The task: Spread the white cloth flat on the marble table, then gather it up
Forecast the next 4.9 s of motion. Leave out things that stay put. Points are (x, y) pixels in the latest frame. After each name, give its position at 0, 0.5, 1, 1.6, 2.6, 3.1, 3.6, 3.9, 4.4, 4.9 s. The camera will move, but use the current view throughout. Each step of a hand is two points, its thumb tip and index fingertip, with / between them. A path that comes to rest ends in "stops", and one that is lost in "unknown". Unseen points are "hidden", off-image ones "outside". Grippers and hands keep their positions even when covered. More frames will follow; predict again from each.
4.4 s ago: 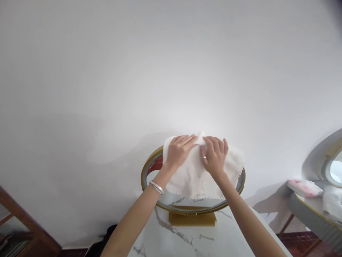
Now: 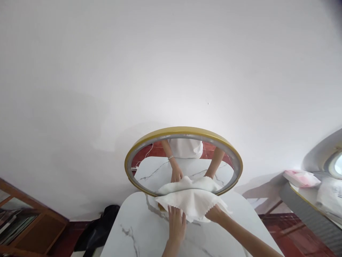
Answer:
white cloth: (193, 203) (196, 168) (216, 196) (210, 216) outside outside (236, 256) (233, 247) (226, 223) (229, 233)
left hand: (182, 213)/(183, 209) (187, 176)/(188, 181) (208, 197)/(206, 184) (172, 202)/(177, 206) outside (204, 234)/(203, 239) (201, 219)/(198, 209) (213, 230)/(211, 214) (210, 196)/(205, 186) (223, 252)/(222, 231)

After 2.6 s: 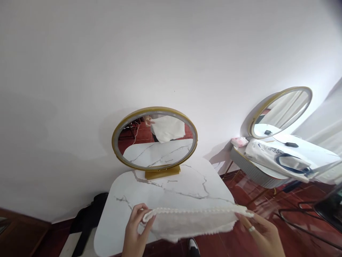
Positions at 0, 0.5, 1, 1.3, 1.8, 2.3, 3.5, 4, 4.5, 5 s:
white cloth: (195, 221) (204, 200) (198, 192) (198, 189) (195, 179) (196, 183) (199, 173) (203, 188) (200, 178) (202, 194)
left hand: (154, 214)/(154, 215) (177, 183)/(177, 186) (177, 177)/(175, 173) (186, 184)/(185, 174) (185, 165)/(181, 159) (192, 195)/(191, 182) (195, 179)/(194, 170) (200, 200)/(198, 187) (198, 187)/(195, 177) (198, 211)/(195, 197)
right hand: (239, 217)/(237, 218) (220, 179)/(221, 180) (208, 170)/(209, 165) (196, 180)/(195, 172) (189, 165)/(189, 160) (195, 180)/(191, 171) (200, 168)/(201, 162) (212, 195)/(213, 183) (207, 181)/(207, 173) (213, 205)/(214, 193)

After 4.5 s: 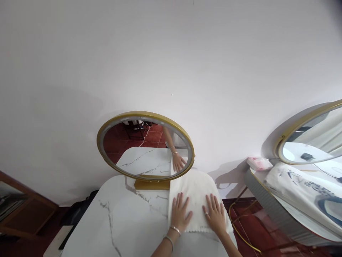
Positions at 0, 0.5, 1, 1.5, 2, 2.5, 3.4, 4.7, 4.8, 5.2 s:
white cloth: (197, 201) (195, 224) (191, 225) (138, 231) (161, 226) (172, 230) (111, 237) (103, 227) (104, 230) (123, 219)
left hand: (191, 213)/(190, 198) (186, 244)/(186, 226) (175, 204)/(174, 191) (131, 210)/(132, 197) (161, 219)/(163, 205) (168, 241)/(171, 220) (114, 207)/(113, 195) (90, 237)/(89, 222) (88, 246)/(86, 229) (114, 225)/(115, 210)
right hand: (204, 207)/(207, 196) (206, 244)/(210, 228) (201, 228)/(208, 216) (149, 216)/(149, 202) (169, 214)/(169, 201) (180, 219)/(181, 205) (119, 215)/(124, 200) (99, 213)/(101, 204) (100, 221)/(100, 214) (120, 231)/(121, 214)

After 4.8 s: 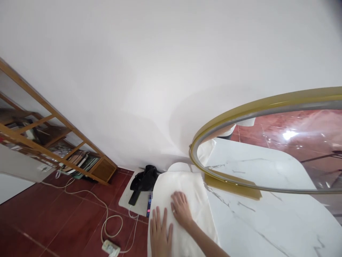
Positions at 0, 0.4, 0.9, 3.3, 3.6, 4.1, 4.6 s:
white cloth: (181, 214) (199, 210) (181, 210) outside (323, 141) (335, 150) outside
left hand: (168, 223)/(165, 209) (187, 211)/(188, 198) (168, 213)/(167, 201) (339, 87)/(300, 94) (257, 82)/(261, 74) outside outside
right hand: (174, 204)/(171, 196) (198, 221)/(197, 206) (177, 231)/(176, 210) unknown

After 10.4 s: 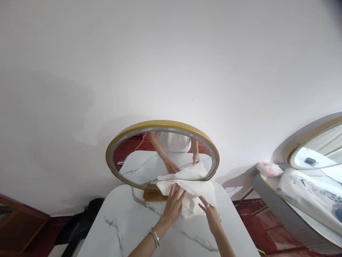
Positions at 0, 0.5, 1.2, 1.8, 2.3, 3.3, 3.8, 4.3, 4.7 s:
white cloth: (191, 196) (191, 203) (201, 253) outside outside (207, 221) (209, 217) (210, 206) (214, 223)
left hand: (180, 201)/(187, 190) (152, 193)/(157, 199) (153, 255)/(156, 242) outside (184, 203)/(186, 208) unknown
right hand: (203, 197)/(200, 194) (211, 209)/(211, 205) outside/(248, 250) outside (236, 208)/(243, 218) (199, 185)/(199, 179) (210, 219)/(209, 204) (210, 190)/(211, 184) (220, 223)/(222, 208)

